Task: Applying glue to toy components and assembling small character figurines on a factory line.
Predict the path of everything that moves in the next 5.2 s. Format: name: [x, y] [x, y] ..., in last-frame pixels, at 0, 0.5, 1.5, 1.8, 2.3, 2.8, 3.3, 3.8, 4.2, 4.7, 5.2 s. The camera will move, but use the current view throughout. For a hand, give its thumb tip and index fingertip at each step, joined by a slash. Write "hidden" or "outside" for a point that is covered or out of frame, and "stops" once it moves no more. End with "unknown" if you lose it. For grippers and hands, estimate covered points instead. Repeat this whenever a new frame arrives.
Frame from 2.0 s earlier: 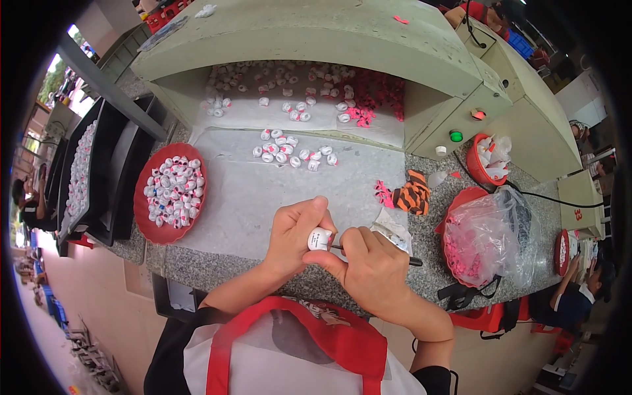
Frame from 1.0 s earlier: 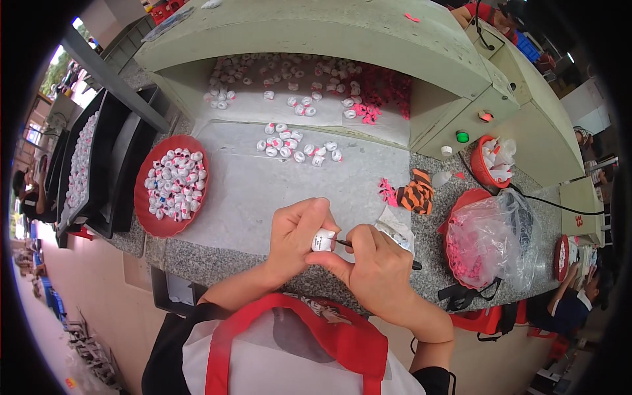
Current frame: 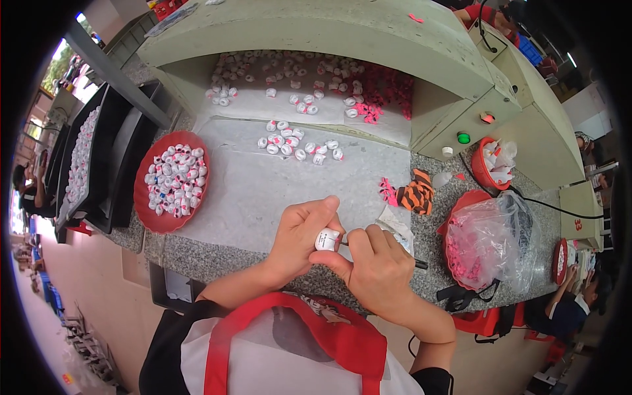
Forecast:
small white and pink toy figurine: [327, 240] [329, 245] [329, 246] [329, 246] [330, 247] [329, 247] [330, 246] [330, 245] [332, 246] [333, 243] [331, 257]
thin black-handled trimming knife: [347, 244] [350, 251] [351, 246] [348, 250] [349, 249] [350, 249] [350, 251] [351, 248] [351, 250] [361, 250] [352, 254]
left hand: [328, 196]/[333, 233] [336, 203]/[336, 239] [328, 209]/[335, 233] [326, 211]/[332, 235] [324, 210]/[333, 235] [323, 209]/[333, 236] [321, 206]/[330, 236] [325, 204]/[336, 236] [330, 205]/[338, 238] [330, 198]/[340, 242] [323, 217]/[342, 255]
right hand: [316, 257]/[360, 252] [320, 262]/[364, 252] [320, 264]/[359, 251] [319, 268]/[356, 251] [319, 269]/[356, 252] [320, 267]/[358, 253] [322, 267]/[361, 255] [320, 262]/[363, 254] [321, 262]/[364, 254] [329, 268]/[363, 248] [327, 275]/[357, 249]

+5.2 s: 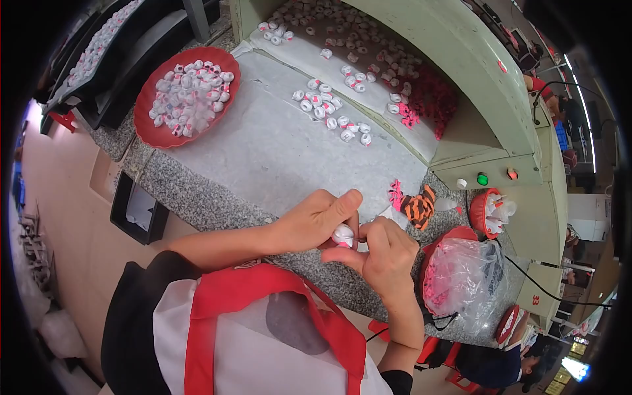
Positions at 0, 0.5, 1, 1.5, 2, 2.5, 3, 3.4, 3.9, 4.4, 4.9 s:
small white and pink toy figurine: [343, 236] [358, 226] [345, 232] [337, 230] [335, 233] [335, 239] [335, 241] [333, 241] [335, 241] [331, 237] [326, 236]
thin black-handled trimming knife: [362, 240] [390, 239] [367, 236] [357, 238] [353, 242] [354, 247] [355, 247] [354, 245] [354, 247] [351, 244] [343, 245]
left hand: [356, 193]/[349, 237] [363, 201]/[371, 230] [355, 203]/[352, 224] [338, 204]/[337, 214] [334, 205]/[333, 215] [336, 206]/[334, 221] [341, 204]/[335, 224] [338, 205]/[333, 224] [337, 202]/[334, 221] [324, 211]/[332, 220] [315, 205]/[325, 219]
right hand: [329, 253]/[369, 237] [343, 246]/[386, 239] [328, 257]/[370, 237] [322, 251]/[365, 236] [318, 251]/[361, 244] [316, 260]/[364, 247] [318, 259]/[372, 258] [317, 260]/[367, 255] [318, 259]/[367, 253] [310, 255]/[360, 249] [307, 256]/[353, 247]

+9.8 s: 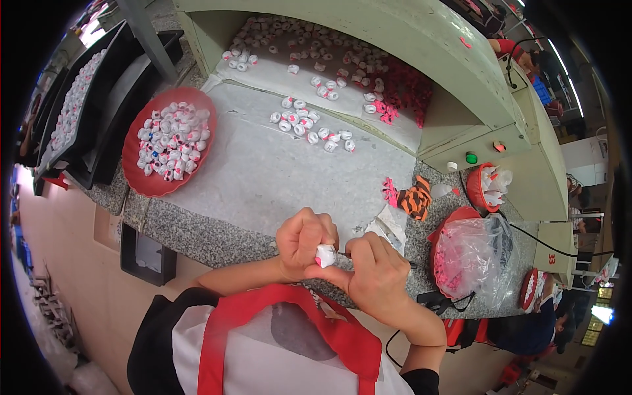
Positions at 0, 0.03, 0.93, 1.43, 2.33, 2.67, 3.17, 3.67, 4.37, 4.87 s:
small white and pink toy figurine: [326, 255] [325, 255] [326, 256] [326, 255] [350, 247] [362, 257] [364, 250] [359, 251] stops
thin black-handled trimming knife: [346, 254] [345, 254] [345, 261] [342, 258] [359, 260] [380, 264] [379, 260] [373, 262] [369, 263] [373, 258]
left hand: [313, 226]/[319, 239] [313, 225]/[319, 239] [313, 228]/[320, 239] [316, 223]/[320, 239] [341, 237]/[355, 239] [353, 249]/[371, 245] [352, 250]/[371, 237] [347, 254]/[362, 239] stops
right hand: [314, 270]/[356, 265] [314, 269]/[356, 265] [314, 273]/[358, 266] [316, 268]/[356, 267] [328, 261]/[365, 260] [351, 267]/[381, 266] [345, 267]/[380, 263] [342, 264]/[380, 271] stops

